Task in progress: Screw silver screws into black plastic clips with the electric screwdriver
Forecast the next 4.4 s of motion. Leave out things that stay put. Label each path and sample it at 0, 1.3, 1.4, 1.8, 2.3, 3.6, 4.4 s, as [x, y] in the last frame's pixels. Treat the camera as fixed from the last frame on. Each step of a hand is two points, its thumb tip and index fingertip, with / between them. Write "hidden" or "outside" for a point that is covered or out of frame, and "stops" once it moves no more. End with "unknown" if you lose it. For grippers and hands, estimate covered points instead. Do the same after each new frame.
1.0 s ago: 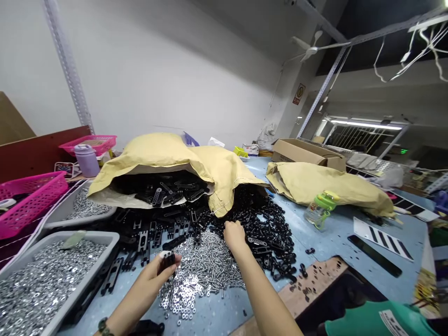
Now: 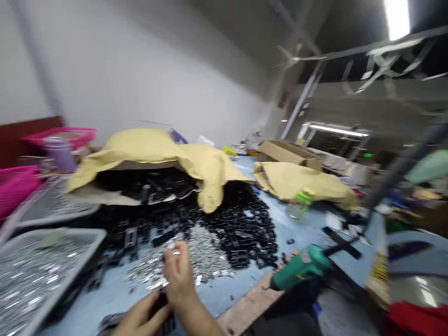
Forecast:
black plastic clip: [160, 303] [124, 286] [130, 299] [137, 296] [138, 305] [131, 316] hidden
left hand: [168, 302]/[167, 292] [125, 286]/[120, 294] [126, 298]/[120, 304] [134, 297]/[142, 294] [136, 302]/[146, 296] [128, 308]/[139, 303] [196, 248]/[200, 246]
right hand: [168, 250]/[165, 252] [156, 304]/[154, 308] [147, 303]/[147, 305] [158, 292]/[155, 289] [153, 301]/[148, 293] [148, 310]/[138, 316] [202, 244]/[200, 247]

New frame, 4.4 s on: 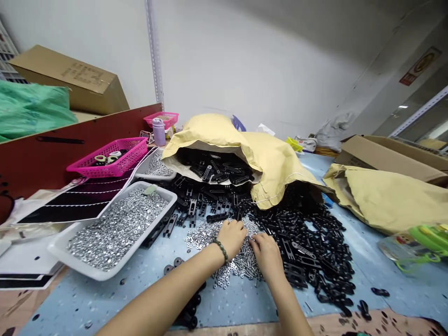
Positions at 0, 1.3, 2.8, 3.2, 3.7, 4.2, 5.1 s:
left hand: [245, 238]/[249, 238] [185, 277]/[188, 285] [243, 232]/[248, 229] [181, 244]/[190, 243] [175, 298]/[180, 296] [176, 304]/[186, 307] [185, 312]/[187, 263]
right hand: [252, 237]/[249, 238] [199, 280]/[192, 284] [243, 277]/[244, 273] [194, 294]/[188, 301] [196, 295]/[187, 302] [192, 297]/[184, 304] [194, 311]/[187, 317]

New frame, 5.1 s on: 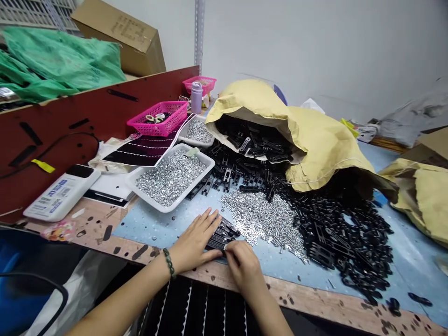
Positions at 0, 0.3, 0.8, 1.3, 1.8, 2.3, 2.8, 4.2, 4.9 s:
green electric screwdriver: hidden hidden hidden [394, 293] [315, 223] [281, 207] [279, 213] [311, 243] [324, 262]
right hand: [230, 251]/[224, 253] [230, 249]/[227, 253] [243, 268]/[241, 257] [351, 259]/[387, 251] [273, 207]/[279, 203] [250, 204]/[255, 200] [239, 210]/[242, 206] [257, 229]/[260, 223] [272, 242]/[274, 234]

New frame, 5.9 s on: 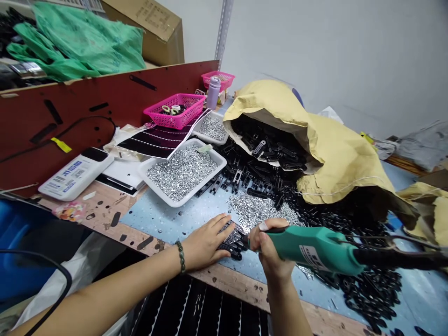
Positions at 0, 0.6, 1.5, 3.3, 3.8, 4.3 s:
green electric screwdriver: [308, 247] [321, 248] [292, 248] outside stops
right hand: [259, 228]/[263, 227] [265, 232]/[267, 227] [245, 243]/[250, 235] [275, 317]/[274, 311] unknown

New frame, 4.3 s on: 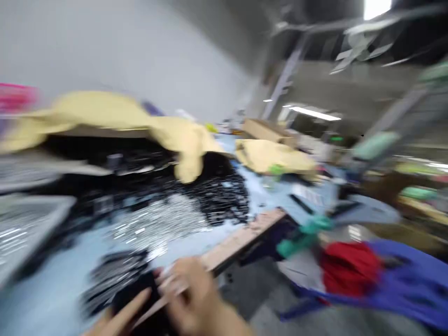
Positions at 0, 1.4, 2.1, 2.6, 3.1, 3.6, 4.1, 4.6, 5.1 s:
black plastic clip: hidden [87, 322] outside hidden hidden hidden hidden [82, 309] [82, 309]
black plastic clip: hidden hidden hidden [74, 319] [71, 320] [70, 321] [71, 319] [80, 307] [60, 299]
strip of black pads: [133, 294] outside outside outside outside outside outside outside outside
left hand: [187, 288]/[179, 280] outside/[93, 308] outside/[71, 298] outside/[84, 320] outside/[87, 312] outside/[85, 316] outside/[84, 318] outside/[90, 310] outside/[69, 295]
right hand: [189, 266]/[184, 250] [106, 295]/[125, 297] [80, 328]/[61, 325] [100, 293]/[106, 293] [98, 297]/[103, 298] [99, 292]/[109, 291] [100, 290]/[109, 291] [111, 291]/[117, 285] [104, 285]/[96, 290]

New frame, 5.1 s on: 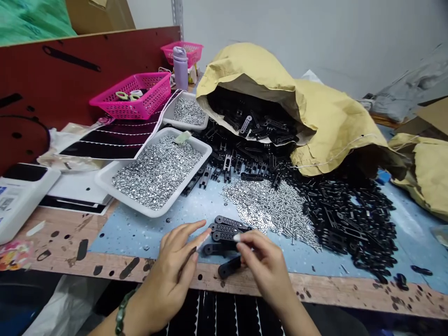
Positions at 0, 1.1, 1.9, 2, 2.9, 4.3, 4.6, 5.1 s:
black plastic clip: [232, 267] [232, 267] [232, 267] [232, 267] [232, 267] [253, 267] [251, 289] outside
strip of black pads: [189, 259] [209, 265] [200, 263] [201, 263] [209, 252] [220, 304] [227, 306] [233, 306]
left hand: [196, 254]/[215, 232] [205, 258]/[227, 235] [196, 256]/[217, 231] [198, 255]/[219, 230] [207, 242]/[225, 219] [228, 275]/[241, 258] [245, 291]/[253, 275] [267, 310]/outside
right hand: [237, 244]/[230, 242] [237, 234]/[242, 230] [229, 225]/[226, 227] [229, 226]/[226, 228] [235, 216]/[233, 219] [270, 255]/[268, 255] [264, 276]/[252, 271] [277, 311]/[261, 310]

